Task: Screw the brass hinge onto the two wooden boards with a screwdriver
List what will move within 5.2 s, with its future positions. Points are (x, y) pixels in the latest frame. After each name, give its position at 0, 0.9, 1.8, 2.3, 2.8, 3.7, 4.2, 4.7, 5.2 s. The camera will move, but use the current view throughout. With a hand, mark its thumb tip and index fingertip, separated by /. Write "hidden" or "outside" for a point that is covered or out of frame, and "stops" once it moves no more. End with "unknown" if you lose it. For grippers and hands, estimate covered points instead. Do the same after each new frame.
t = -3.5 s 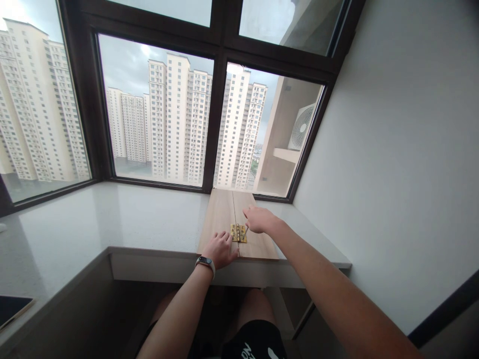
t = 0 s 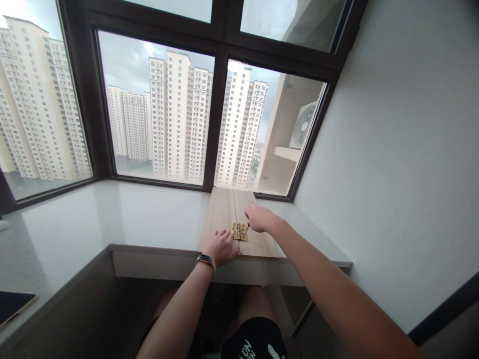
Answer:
yellow and black screwdriver: (249, 224) (248, 227) (248, 229) (248, 229) (248, 229) (247, 228) (247, 228) (248, 229) (265, 218)
right hand: (250, 224)/(248, 219) (250, 226)/(246, 218) (247, 223)/(247, 218) (251, 224)/(247, 222) (246, 225)/(246, 218) (247, 222)/(247, 220) (249, 226)/(245, 221) (247, 224)/(247, 220) (269, 218)/(270, 220)

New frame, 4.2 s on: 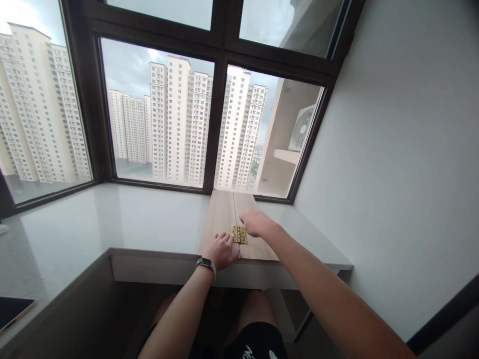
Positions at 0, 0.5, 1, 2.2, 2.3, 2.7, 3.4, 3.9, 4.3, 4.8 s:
yellow and black screwdriver: (246, 231) (248, 232) (260, 220) (295, 236) (298, 235) (308, 232) stops
two wooden boards joined by a brass hinge: (237, 220) (237, 220) (237, 220) (237, 220) (237, 220) (236, 222) (235, 222) (241, 211) (250, 190) (255, 175)
left hand: (240, 250)/(236, 243) (240, 250)/(236, 242) (240, 250)/(236, 241) (230, 235)/(228, 230) (222, 229)/(219, 225) (208, 224)/(200, 222) (218, 220)/(210, 221) (219, 213)/(213, 212) (224, 198)/(218, 191) (230, 193)/(220, 187)
right hand: (248, 228)/(244, 224) (247, 227)/(246, 223) (269, 221)/(270, 223) (286, 244)/(287, 245) (284, 240)/(287, 242) (259, 228)/(267, 230) (254, 224)/(255, 226) (263, 220)/(264, 218) (275, 209)/(277, 202) (273, 201)/(281, 196)

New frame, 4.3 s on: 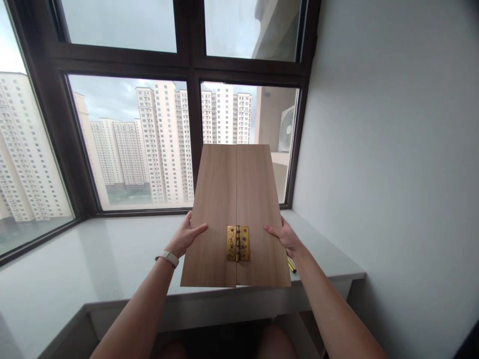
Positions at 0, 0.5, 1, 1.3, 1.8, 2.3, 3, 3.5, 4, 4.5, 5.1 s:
two wooden boards joined by a brass hinge: (237, 207) (238, 192) (238, 181) (237, 188) (237, 186) (235, 170) (235, 199) (235, 181) (234, 199) (237, 233) (237, 242)
left hand: (208, 223)/(203, 214) (213, 217)/(203, 210) (213, 214)/(203, 211) (203, 213)/(197, 202) (201, 212)/(193, 199) (217, 214)/(210, 214) (199, 223)/(195, 209) (217, 217)/(209, 216) (210, 222)/(202, 217) (211, 240)/(208, 236) (216, 246)/(211, 247)
right hand: (266, 225)/(269, 216) (262, 218)/(270, 210) (261, 216)/(270, 209) (272, 216)/(277, 203) (274, 214)/(278, 199) (251, 214)/(258, 208) (272, 222)/(272, 208) (254, 215)/(262, 208) (262, 220)/(270, 209) (265, 239)/(265, 234) (260, 243)/(261, 242)

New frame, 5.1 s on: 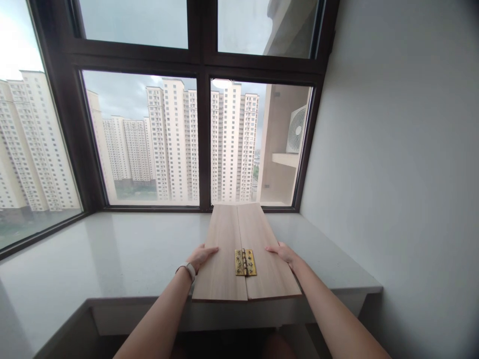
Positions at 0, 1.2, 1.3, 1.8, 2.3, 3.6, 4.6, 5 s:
yellow and black screwdriver: hidden hidden hidden (293, 264) (279, 257) (345, 256) (293, 255) (294, 256)
two wooden boards joined by a brass hinge: (242, 244) (242, 242) (242, 242) (242, 242) (243, 241) (295, 243) (302, 245) (302, 245)
left hand: (221, 247)/(215, 248) (219, 245)/(211, 246) (218, 244)/(211, 245) (214, 261)/(206, 250) (216, 266)/(211, 252) (284, 276)/(282, 261) (235, 266)/(234, 260) (234, 266)/(235, 266)
right hand: (266, 247)/(267, 246) (266, 242)/(271, 246) (268, 241)/(274, 242) (297, 266)/(304, 269) (280, 260)/(282, 266) (344, 258)/(348, 261) (292, 261)/(295, 262) (291, 261)/(293, 260)

